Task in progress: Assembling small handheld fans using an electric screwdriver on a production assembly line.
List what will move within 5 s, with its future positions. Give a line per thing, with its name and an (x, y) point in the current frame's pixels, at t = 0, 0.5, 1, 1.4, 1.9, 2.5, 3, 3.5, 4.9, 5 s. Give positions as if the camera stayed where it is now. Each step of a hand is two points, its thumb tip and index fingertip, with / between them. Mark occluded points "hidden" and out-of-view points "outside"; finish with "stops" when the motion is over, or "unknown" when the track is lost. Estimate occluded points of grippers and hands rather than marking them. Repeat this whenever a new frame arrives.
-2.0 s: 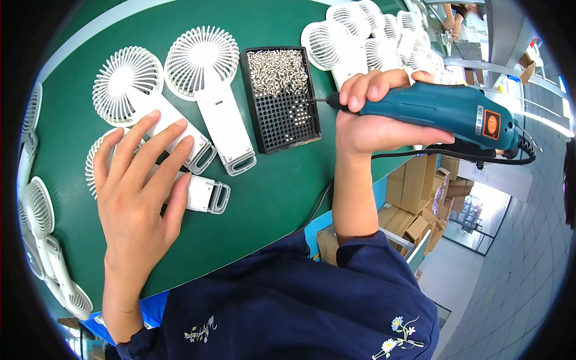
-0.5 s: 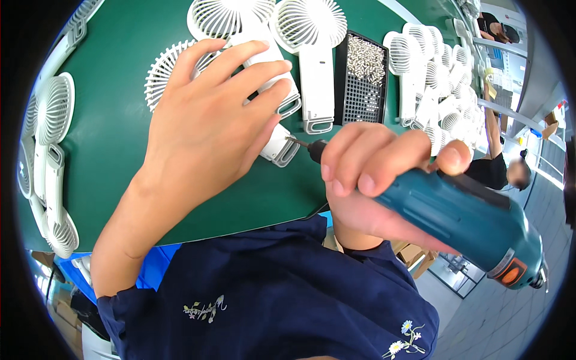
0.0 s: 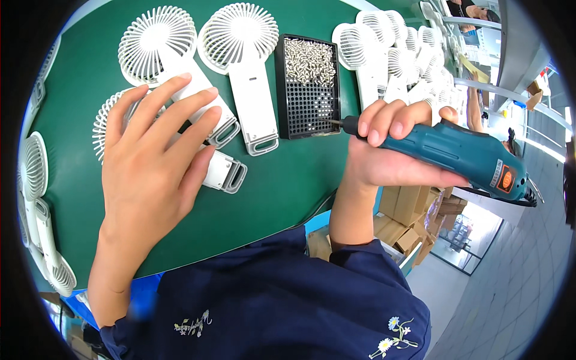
teal electric screwdriver: (441, 151) (434, 151) (447, 182) (422, 233) (417, 235) (383, 263) (355, 267) (410, 199) (324, 170) (320, 168)
white handheld fan: (178, 72) (178, 72) (178, 72) (178, 72) (178, 72) (178, 72) (178, 72) (178, 72) outside outside
white handheld fan: (247, 74) (247, 74) (247, 74) (247, 74) (247, 74) (247, 74) (247, 74) (247, 74) outside outside
right hand: (465, 194)/(455, 107) (456, 194)/(449, 104) (481, 218)/(480, 139) (482, 254)/(480, 194) (484, 246)/(475, 193) (443, 296)/(430, 242) (402, 309)/(363, 233) (458, 226)/(421, 146) (292, 195)/(294, 155) (302, 192)/(293, 161)

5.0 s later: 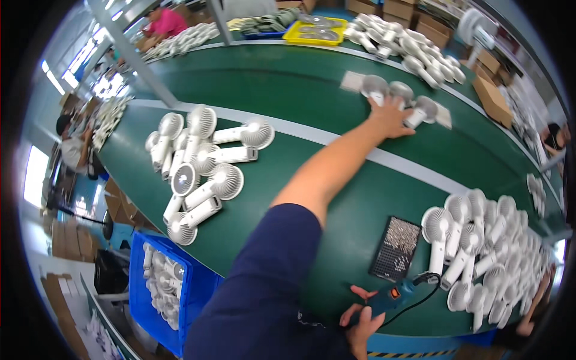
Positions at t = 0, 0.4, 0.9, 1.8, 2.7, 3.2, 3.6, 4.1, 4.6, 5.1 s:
teal electric screwdriver: (385, 300) (389, 305) (371, 283) (388, 288) (386, 280) (459, 313) (485, 292) (467, 279) (464, 276) (453, 291)
white handheld fan: (376, 94) (410, 108) (410, 108) (410, 108) (410, 108) (410, 108) (410, 108) hidden hidden hidden
white handheld fan: (398, 99) (436, 120) (436, 120) (436, 120) (436, 120) (436, 120) (436, 120) hidden hidden hidden
white handheld fan: (421, 113) (451, 130) (451, 130) (451, 130) (451, 130) (451, 130) (451, 130) hidden hidden hidden
white handheld fan: (247, 135) (258, 127) (277, 129) (376, 195) (351, 238) (354, 232) (354, 227) (361, 220) (362, 221) (372, 219)
white handheld fan: (220, 157) (220, 157) (220, 157) (220, 157) (274, 214) (301, 212) (300, 223) (302, 228) (304, 229) (323, 229)
left hand: (414, 136)/(412, 110) (263, 149)/(277, 106) (270, 148)/(281, 109) (378, 205)/(373, 166) (306, 260)/(300, 221) (317, 270)/(339, 247) (326, 280)/(350, 247) (347, 268)/(364, 236) (348, 267)/(367, 235) (357, 266)/(376, 238)
right hand: (365, 307)/(372, 290) (361, 309)/(364, 292) (352, 292)/(356, 278) (363, 294)/(368, 282) (361, 287)/(377, 268) (457, 329)/(466, 289) (482, 323)/(495, 261) (475, 315)/(476, 245) (469, 314)/(466, 240) (476, 322)/(476, 255)

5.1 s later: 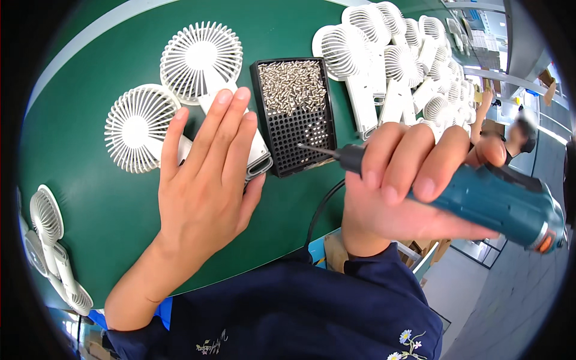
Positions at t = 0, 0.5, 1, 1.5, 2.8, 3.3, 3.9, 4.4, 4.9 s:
teal electric screwdriver: (455, 191) (422, 199) (447, 185) (447, 148) (455, 194) (403, 249) (460, 141) (451, 132) (453, 140)
white handheld fan: (171, 144) (172, 144) (172, 144) (174, 144) (177, 142) (180, 136) (179, 139) (179, 144) (179, 148)
right hand: (499, 240)/(505, 137) (461, 256)/(448, 134) (486, 230)/(490, 126) (465, 201)/(450, 90) (488, 239)/(494, 142) (366, 252)/(391, 178) (483, 185)/(466, 94) (472, 171)/(448, 84) (471, 187)/(453, 92)

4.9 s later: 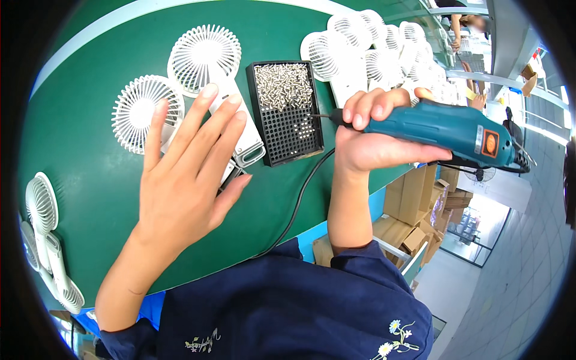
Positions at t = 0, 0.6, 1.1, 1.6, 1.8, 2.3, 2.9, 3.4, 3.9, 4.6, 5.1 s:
teal electric screwdriver: (428, 128) (380, 235) (378, 216) (432, 141) (427, 133) (425, 134) (366, 247) (329, 260) (404, 175) (373, 153) (365, 153)
white handheld fan: (220, 90) (220, 90) (220, 90) (220, 90) (220, 90) (220, 90) (220, 90) (220, 90) (221, 77) hidden hidden
white handheld fan: (176, 139) (157, 141) (160, 137) (168, 136) (175, 130) (168, 136) (158, 140) (157, 141) (157, 118) hidden hidden
white handheld fan: (41, 223) (41, 223) (41, 223) (41, 223) (41, 223) (41, 223) (41, 223) (41, 223) (41, 223) (41, 223) (83, 177)
white handheld fan: (63, 281) (63, 281) (63, 281) (63, 281) (63, 281) (63, 281) (63, 281) (63, 281) (63, 281) (63, 281) (76, 247)
left hand: (229, 174)/(236, 114) (228, 178)/(237, 115) (234, 177)/(239, 116) (221, 178)/(236, 115) (222, 177)/(233, 117) (223, 178)/(235, 116) (230, 181)/(239, 116) (234, 178)/(241, 118) (247, 161)/(261, 117) unknown
right hand: (449, 171)/(425, 84) (428, 281)/(395, 174) (412, 262)/(370, 153) (458, 180)/(440, 100) (450, 175)/(432, 91) (448, 178)/(426, 88) (414, 288)/(376, 207) (332, 276)/(321, 207) (433, 191)/(408, 140) (394, 159)/(365, 129) (385, 155)/(355, 126)

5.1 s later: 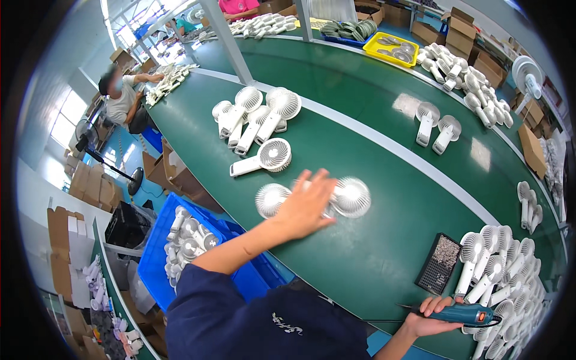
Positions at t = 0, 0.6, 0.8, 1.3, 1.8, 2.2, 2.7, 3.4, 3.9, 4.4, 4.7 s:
teal electric screwdriver: (455, 314) (458, 307) (458, 304) (456, 306) (453, 306) (454, 303) (454, 304) (409, 238) (495, 329) (492, 304) (490, 297)
white handheld fan: (335, 196) (413, 237) (410, 265) (405, 216) (387, 207) (406, 229) (406, 229) (406, 229) (406, 229) (412, 234) (413, 234)
white handheld fan: (288, 203) (349, 231) (349, 231) (349, 231) (355, 188) (370, 213) (370, 213) (394, 219) (372, 213) (368, 219) (369, 220)
white handheld fan with gray face: (264, 159) (264, 159) (264, 159) (264, 159) (264, 159) (264, 159) (316, 177) (360, 210) (363, 223) (367, 238) (368, 238)
left hand: (333, 219)/(333, 180) (407, 251)/(420, 218) (398, 271)/(424, 247) (404, 233)/(408, 187) (381, 219)/(375, 177) (348, 218)/(348, 176) (308, 185)/(303, 161) (365, 259)/(392, 241) (364, 273)/(395, 260) (387, 274)/(405, 258) (387, 274)/(407, 255)
right hand: (464, 320)/(460, 295) (468, 313)/(462, 288) (468, 310)/(462, 285) (465, 313)/(459, 289) (463, 313)/(455, 289) (464, 309)/(456, 286) (468, 311)/(452, 289) (400, 251)/(406, 237) (489, 349)/(516, 303) (494, 333)/(510, 274) (499, 322)/(508, 269)

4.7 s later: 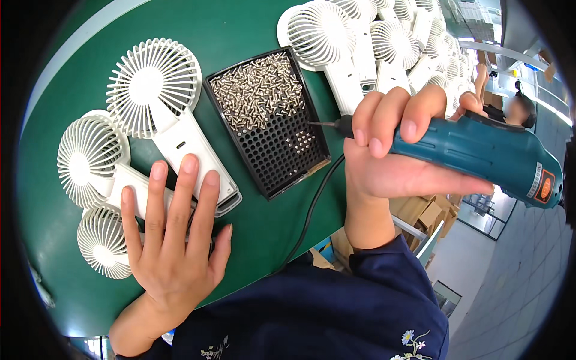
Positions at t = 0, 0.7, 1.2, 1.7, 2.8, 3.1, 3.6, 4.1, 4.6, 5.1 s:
teal electric screwdriver: (455, 150) (454, 163) (409, 294) (382, 308) (384, 294) (439, 244) (452, 170) (453, 188) (399, 288) (414, 281)
white handheld fan: (176, 126) (176, 126) (179, 124) (180, 119) (185, 116) stops
white handheld fan: (121, 178) (121, 179) (128, 163) (137, 155) (138, 151) (138, 152) (133, 160) (135, 158) (142, 143) (139, 142)
left hand: (213, 226)/(202, 173) (213, 222)/(195, 179) (204, 224)/(198, 177) (210, 223)/(200, 177) (211, 219)/(203, 173) (211, 222)/(205, 173) (206, 222)/(201, 171) (204, 223)/(201, 170) (190, 220)/(203, 170) (193, 221)/(202, 172)
right hand: (491, 198)/(485, 95) (487, 218)/(484, 107) (472, 326)/(497, 321) (446, 337)/(429, 355) (448, 332)/(428, 326) (484, 294)/(519, 225) (488, 221)/(488, 115) (488, 238)/(496, 143) (461, 329)/(505, 297) (460, 319)/(502, 278)

